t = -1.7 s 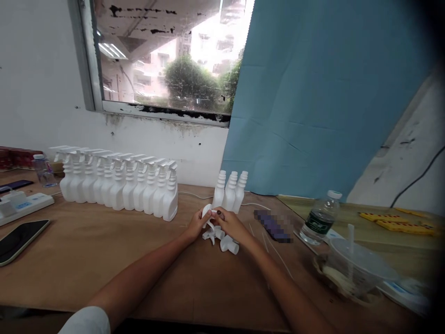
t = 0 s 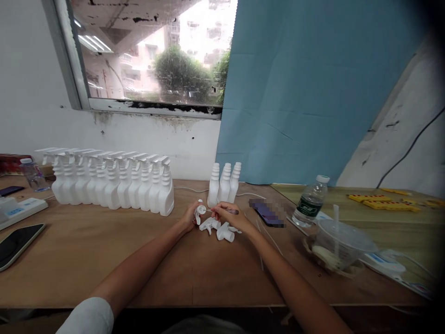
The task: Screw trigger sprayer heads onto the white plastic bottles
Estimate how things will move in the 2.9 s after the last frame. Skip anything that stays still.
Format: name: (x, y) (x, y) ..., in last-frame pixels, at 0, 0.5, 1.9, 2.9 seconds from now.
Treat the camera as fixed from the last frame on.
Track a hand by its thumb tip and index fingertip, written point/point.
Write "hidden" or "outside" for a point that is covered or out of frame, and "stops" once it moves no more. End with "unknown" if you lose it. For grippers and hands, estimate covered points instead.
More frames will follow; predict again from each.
white trigger sprayer head: (163, 161) (163, 161) (169, 162) (254, 169)
white plastic bottle: (166, 196) (166, 196) (167, 196) (218, 208)
small screwdriver: (225, 210) (216, 222) (178, 168) (264, 191)
left hand: (202, 202)/(205, 206) (202, 199)/(206, 206) (195, 198)/(195, 197) (196, 197)/(200, 190)
right hand: (215, 207)/(213, 213) (208, 218)/(200, 215) (167, 170)/(173, 170) (246, 173)/(245, 173)

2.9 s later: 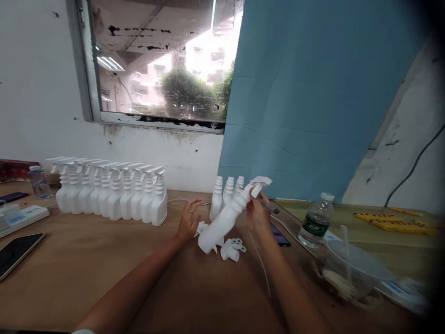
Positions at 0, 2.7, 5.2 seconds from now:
white trigger sprayer head: (258, 185) (308, 186) (251, 204)
white plastic bottle: (222, 224) (193, 213) (210, 201)
small screwdriver: (269, 208) (271, 184) (259, 214)
thin dip tube: hidden (249, 185) (284, 260)
left hand: (199, 211)/(204, 204) (187, 206)/(194, 212) (206, 206)/(205, 204)
right hand: (250, 188)/(248, 189) (297, 190)/(291, 178) (252, 208)/(255, 206)

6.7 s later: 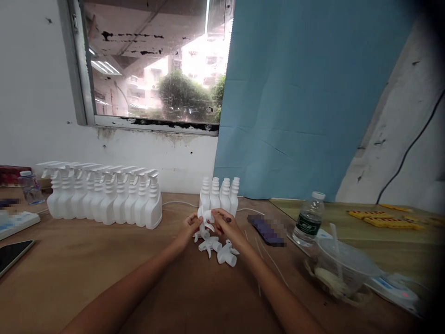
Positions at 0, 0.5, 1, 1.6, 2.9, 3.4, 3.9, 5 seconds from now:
white trigger sprayer head: (206, 217) (193, 220) (193, 221) (193, 222) (195, 226) (184, 226) (183, 230) (181, 240)
small screwdriver: (224, 218) (221, 223) (212, 236) (222, 227) (213, 235) (236, 222) (237, 222) (232, 215)
left hand: (203, 218)/(203, 217) (191, 208)/(195, 220) unknown
right hand: (214, 210)/(213, 216) (214, 222)/(209, 219) (207, 232)/(201, 232) (212, 220)/(212, 231) (202, 228)/(195, 225) (226, 218)/(227, 229) (230, 225)/(236, 238) (222, 211)/(223, 226)

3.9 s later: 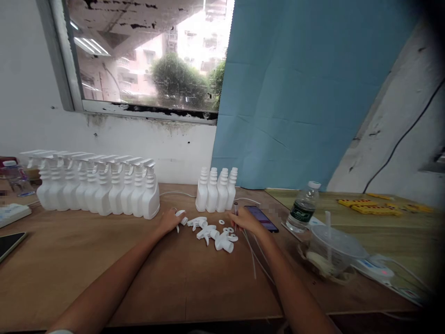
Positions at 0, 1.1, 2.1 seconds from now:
white trigger sprayer head: (181, 219) (180, 229) (180, 229)
white trigger sprayer head: (147, 163) (147, 163) (225, 161)
white plastic bottle: (151, 199) (151, 199) (191, 186)
small screwdriver: (235, 211) (230, 204) (232, 163)
left hand: (184, 211)/(180, 214) (185, 209)/(181, 215) (177, 197)/(177, 198)
right hand: (228, 214)/(233, 226) (220, 200)/(221, 215) (215, 162)/(217, 164)

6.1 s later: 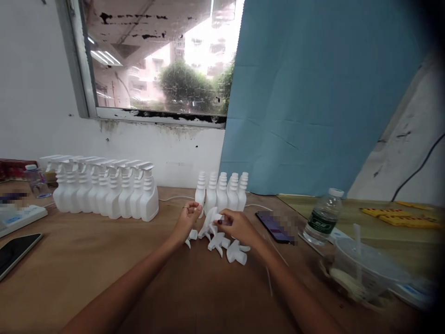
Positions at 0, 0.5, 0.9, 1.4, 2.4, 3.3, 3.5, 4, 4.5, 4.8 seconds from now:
white trigger sprayer head: (212, 219) (204, 223) (190, 215) (191, 215) (190, 221) (191, 227) (191, 225) (181, 219) (176, 235) (179, 242)
small screwdriver: (224, 222) (215, 233) (235, 222) (218, 231) (220, 239) (218, 237) (215, 241) (238, 222) (252, 214) (226, 207)
small white ring gasket: hidden hidden hidden hidden hidden hidden hidden (221, 220) (238, 233) (238, 233)
left hand: (202, 205)/(200, 206) (206, 218)/(204, 220) (191, 205)/(189, 213) (193, 209)/(190, 212) (194, 217)/(190, 219) (197, 214)/(191, 221) (195, 211)/(191, 220) (185, 211)/(182, 215) (187, 217)/(182, 223) (191, 225)/(183, 232)
right hand: (216, 222)/(219, 222) (209, 230)/(208, 224) (224, 215)/(220, 220) (213, 230)/(208, 225) (212, 238)/(209, 241) (210, 234)/(204, 233) (208, 241)/(196, 231) (230, 217)/(223, 219) (242, 213)/(239, 217) (215, 204)/(211, 211)

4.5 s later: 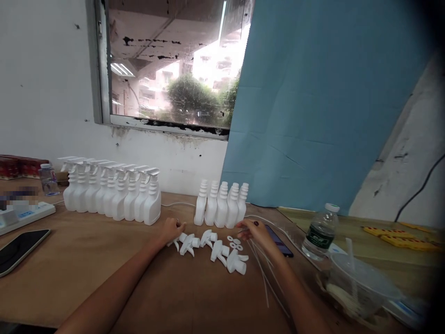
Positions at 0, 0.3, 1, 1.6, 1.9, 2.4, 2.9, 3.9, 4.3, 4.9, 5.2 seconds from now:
white trigger sprayer head: (152, 172) (152, 172) (157, 173) (235, 182) (238, 190) (253, 222) (324, 182) (270, 204) (262, 208) (198, 223) (191, 222)
white plastic bottle: (152, 205) (152, 205) (153, 205) (194, 203) (196, 207) (196, 226) (176, 205) (191, 203) stops
small screwdriver: (250, 224) (226, 215) (162, 179) (180, 186) (192, 191) (221, 203) (286, 203) (268, 222) (265, 226) (227, 226) (224, 231)
thin dip tube: hidden hidden hidden hidden hidden hidden (258, 189) (272, 255) (275, 268) stops
left hand: (187, 222)/(182, 228) (191, 231)/(183, 237) (180, 215)/(180, 215) (186, 213)/(186, 207) (178, 206)/(188, 206) (182, 217)/(187, 238) (166, 207)/(173, 213) (186, 213)/(184, 214) (188, 211)/(185, 213) (200, 215)/(197, 221) (194, 212)/(191, 218)
right hand: (241, 222)/(238, 226) (215, 211)/(212, 218) (154, 179)/(160, 179) (228, 184)/(227, 187) (229, 192)/(228, 191) (241, 223)/(233, 213) (311, 185)/(295, 179) unknown

